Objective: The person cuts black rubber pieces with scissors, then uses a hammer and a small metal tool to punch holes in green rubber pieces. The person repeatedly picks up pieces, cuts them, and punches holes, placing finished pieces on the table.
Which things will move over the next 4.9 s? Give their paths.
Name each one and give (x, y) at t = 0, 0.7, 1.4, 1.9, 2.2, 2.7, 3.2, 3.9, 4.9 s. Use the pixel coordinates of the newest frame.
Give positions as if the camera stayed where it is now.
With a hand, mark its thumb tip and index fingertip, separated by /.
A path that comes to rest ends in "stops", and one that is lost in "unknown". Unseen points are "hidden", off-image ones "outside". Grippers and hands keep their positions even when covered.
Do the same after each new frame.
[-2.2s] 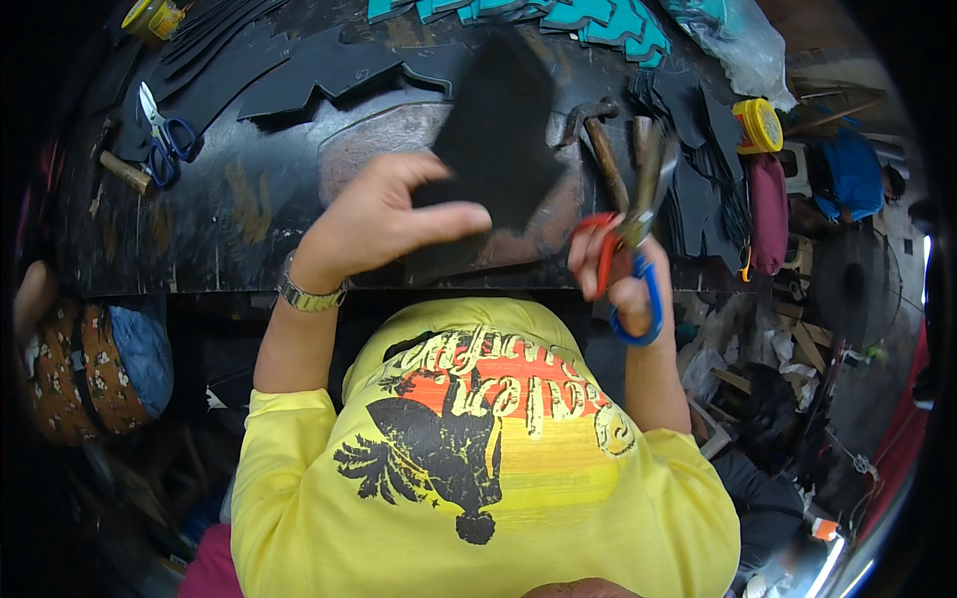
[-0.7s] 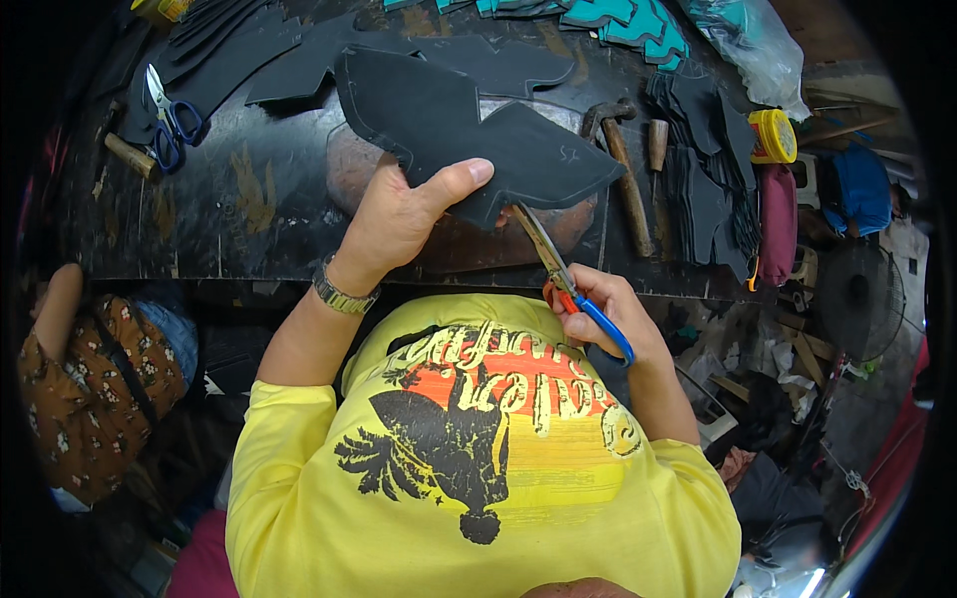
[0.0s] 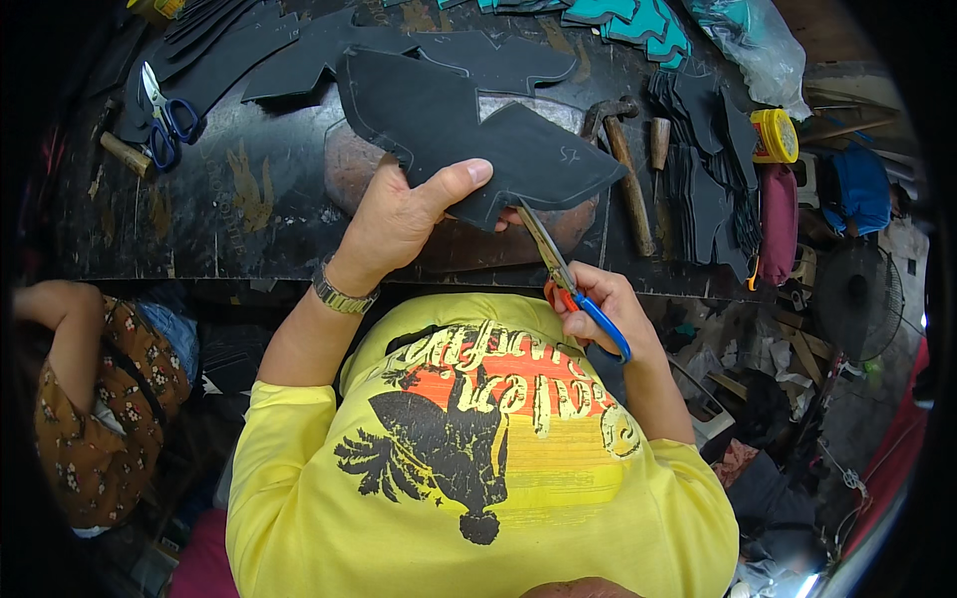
scissors with red and blue handles: (565, 281) (563, 288) (561, 283) (560, 281) (563, 279) (558, 283) (557, 285) (557, 269) (573, 253)
black wing-shaped rubber piece: (468, 149) (475, 160) (475, 153) (474, 152) (475, 149) (475, 152) (472, 152) (473, 108) (509, 74)
left hand: (471, 163)/(489, 166) (481, 182)/(493, 174) (484, 177)/(495, 168) (481, 175)/(489, 164) (484, 170)/(488, 160) (484, 172)/(485, 159) (484, 174)/(486, 163) (466, 134)/(468, 130) outside
right hand: (561, 326)/(560, 309) (564, 344)/(556, 311) (564, 336)/(553, 309) (539, 328)/(563, 303) (544, 330)/(563, 300) (539, 330)/(558, 301) (539, 335)/(559, 306) (536, 309)/(570, 284) (543, 296)/(562, 273)

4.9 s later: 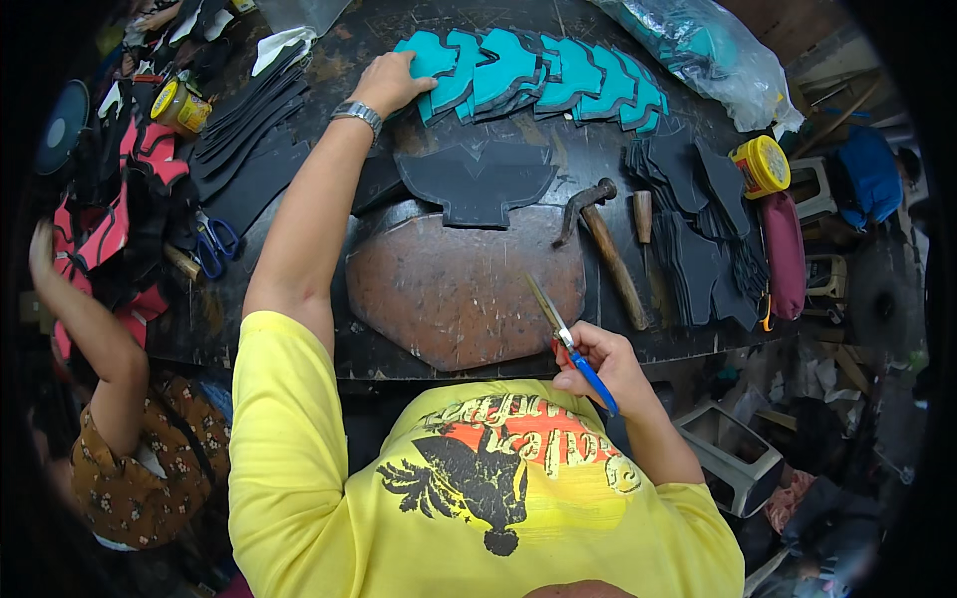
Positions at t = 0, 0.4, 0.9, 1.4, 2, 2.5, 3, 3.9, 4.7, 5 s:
scissors with red and blue handles: (567, 339) (559, 329) (589, 316) (587, 349) (596, 334) (644, 284) (578, 357) (567, 361) (559, 360) (558, 361)
black and green wing-shaped rubber piece: (426, 58) (414, 42) (462, 169) (428, 312) (442, 359) (523, 312) (468, 275) (459, 273) (452, 273) (449, 271)
left hand: (433, 85)/(409, 57) (405, 59)/(397, 50) (396, 172)/(394, 158) (394, 280)/(389, 276) (423, 321)/(419, 321) (485, 331)/(538, 302) (495, 286)/(507, 279) (485, 287)/(498, 275) (484, 284)/(493, 277) (482, 283)/(490, 272)
right hand: (541, 381)/(560, 357) (538, 371)/(550, 356) (581, 345)/(566, 339) (573, 389)/(576, 367) (569, 375)/(572, 347) (572, 318)/(589, 283) (564, 391)/(561, 372) (551, 401)/(557, 385) (541, 402)/(553, 385) (541, 405)/(553, 388)

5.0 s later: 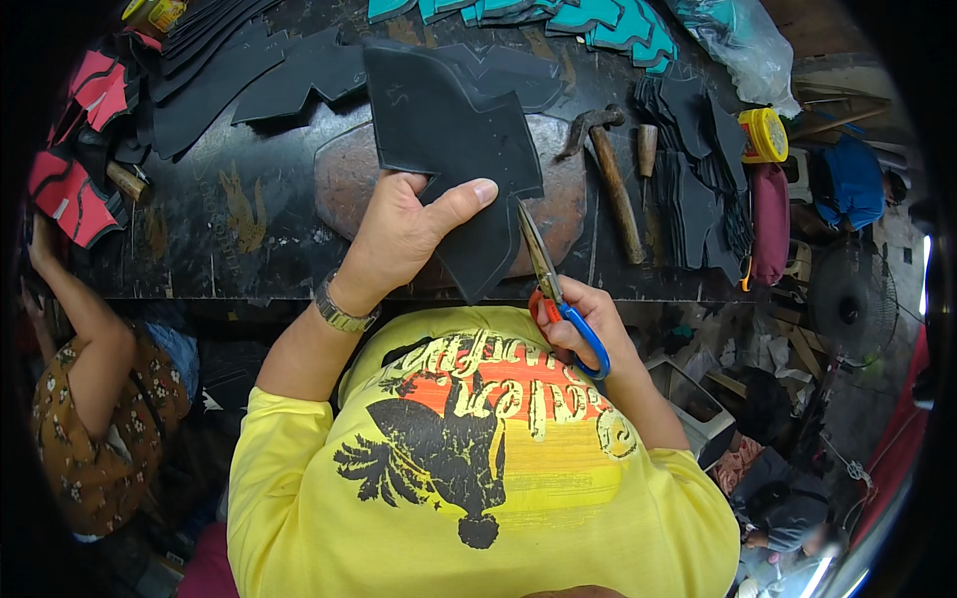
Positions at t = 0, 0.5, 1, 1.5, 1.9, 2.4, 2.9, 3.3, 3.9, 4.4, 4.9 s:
scissors with red and blue handles: (550, 287) (550, 288) (546, 290) (545, 293) (546, 292) (544, 291) (582, 283) (680, 208) (645, 257) (553, 280) (550, 293)
black and green wing-shaped rubber piece: (459, 158) (456, 159) (455, 159) (456, 159) (455, 159) (454, 160) (426, 156) (513, 268) (470, 155) (461, 152) (454, 147)
left hand: (485, 185)/(490, 177) (482, 188)/(482, 172) (479, 190)/(481, 177) (477, 192)/(479, 180) (475, 189)/(481, 183) (472, 188)/(477, 188) (459, 197)/(459, 187) (457, 253)/(501, 204) (473, 185)/(480, 178) (474, 189)/(480, 180) (457, 173)/(466, 160)
right hand: (532, 335)/(542, 318) (533, 337)/(549, 319) (531, 339)/(544, 320) (536, 345)/(545, 321) (539, 342)/(537, 316) (535, 339)/(539, 316) (563, 333)/(564, 293) (605, 249)/(627, 195) (591, 307)/(601, 246) (540, 319)/(541, 303) (530, 337)/(546, 315)

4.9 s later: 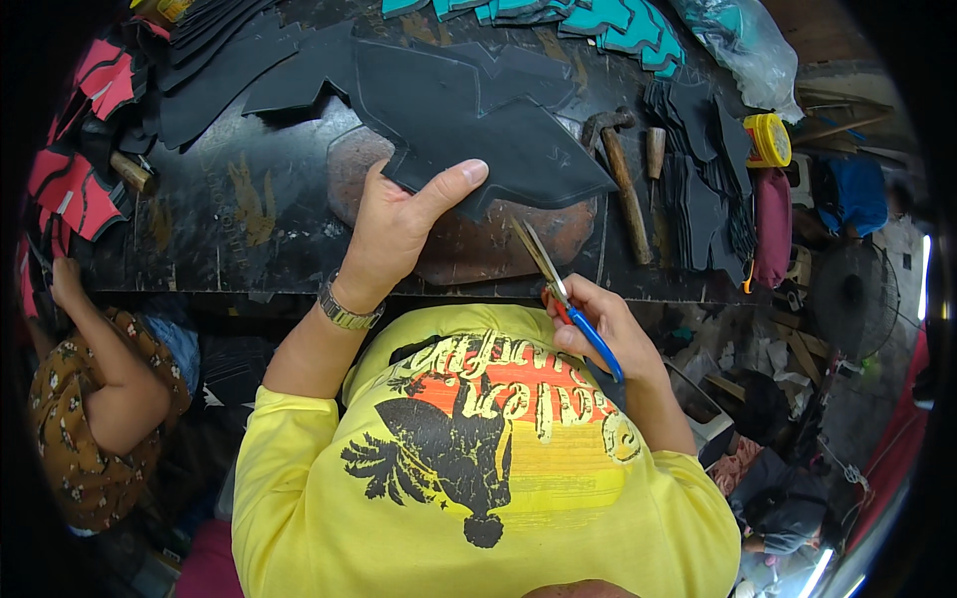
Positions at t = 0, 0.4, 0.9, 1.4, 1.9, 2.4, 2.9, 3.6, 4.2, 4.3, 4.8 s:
scissors with red and blue handles: (559, 292) (558, 281) (556, 281) (555, 280) (557, 281) (554, 280) (551, 279) (551, 281) (546, 282) (545, 281) (591, 270)
right hand: (539, 335)/(555, 313) (542, 324)/(552, 307) (551, 322)/(548, 306) (537, 331)/(552, 309) (531, 326)/(551, 304) (530, 329)/(551, 304) (528, 329)/(543, 303) (525, 330)/(549, 305) (522, 334)/(545, 306) (522, 335)/(548, 306) (559, 319)/(583, 286)

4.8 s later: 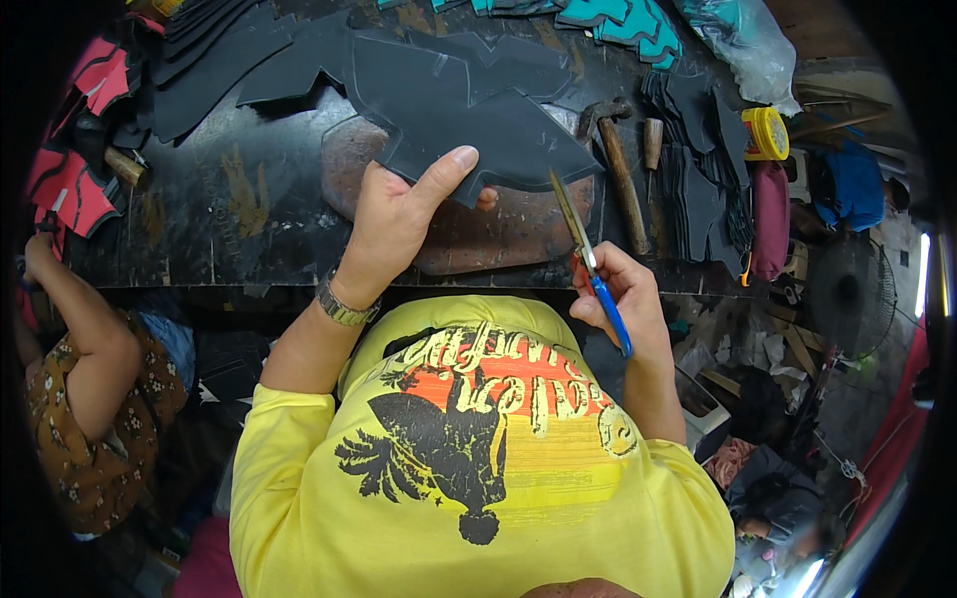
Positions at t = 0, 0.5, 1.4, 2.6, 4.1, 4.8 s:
scissors with red and blue handles: (589, 260) (674, 123) (586, 32) stops
black and green wing-shaped rubber piece: (461, 130) (448, 177) (526, 245) (501, 256) (517, 243) (515, 246)
awl with wooden handle: (652, 160) (652, 160) (652, 160) (598, 207) (590, 226) (589, 227)
left hand: (466, 153)/(483, 155) (438, 199)/(459, 196) (447, 214)/(498, 274) (500, 193)/(505, 170) (498, 214)/(522, 184) (489, 218)/(511, 189)
right hand: (557, 310)/(581, 277) (639, 161)/(661, 138) (551, 222)/(515, 177) (560, 216)/(568, 197) (556, 212)/(564, 203) (553, 211)/(564, 206)

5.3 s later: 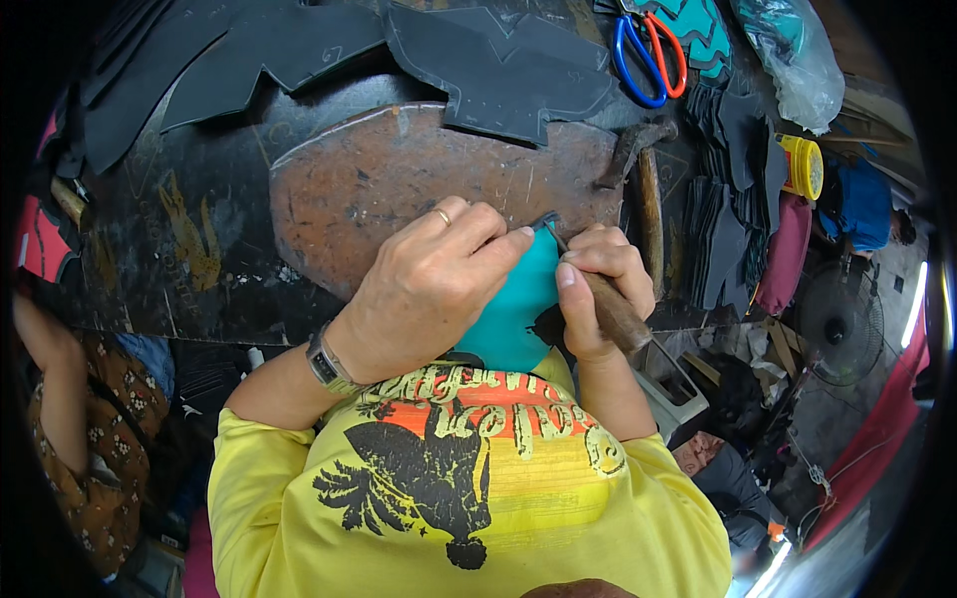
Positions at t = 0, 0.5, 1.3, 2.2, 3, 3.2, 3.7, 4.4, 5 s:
black and green wing-shaped rubber piece: (517, 305) (513, 305) (512, 307) (506, 310) (507, 311) (507, 311) (498, 311) (510, 303) (500, 300)
awl with wooden handle: (601, 296) (591, 297) (605, 292) (588, 305) (589, 298) (584, 305) (565, 308) (598, 288) (588, 283)
left hand: (496, 266)/(520, 233) (494, 266)/(517, 236) (495, 271)/(513, 242) (484, 267)/(494, 250) (483, 269)/(502, 249) (484, 274)/(494, 251) (491, 259)/(496, 235) (497, 264)/(499, 244) (493, 244)/(494, 218)
right hand: (554, 265)/(571, 260) (546, 266)/(561, 263) (554, 267)/(569, 263) (535, 276)/(552, 271) (539, 280)/(553, 272) (529, 280)/(547, 276) (525, 266)/(537, 264) (547, 268)/(559, 262) (539, 253)/(554, 255)

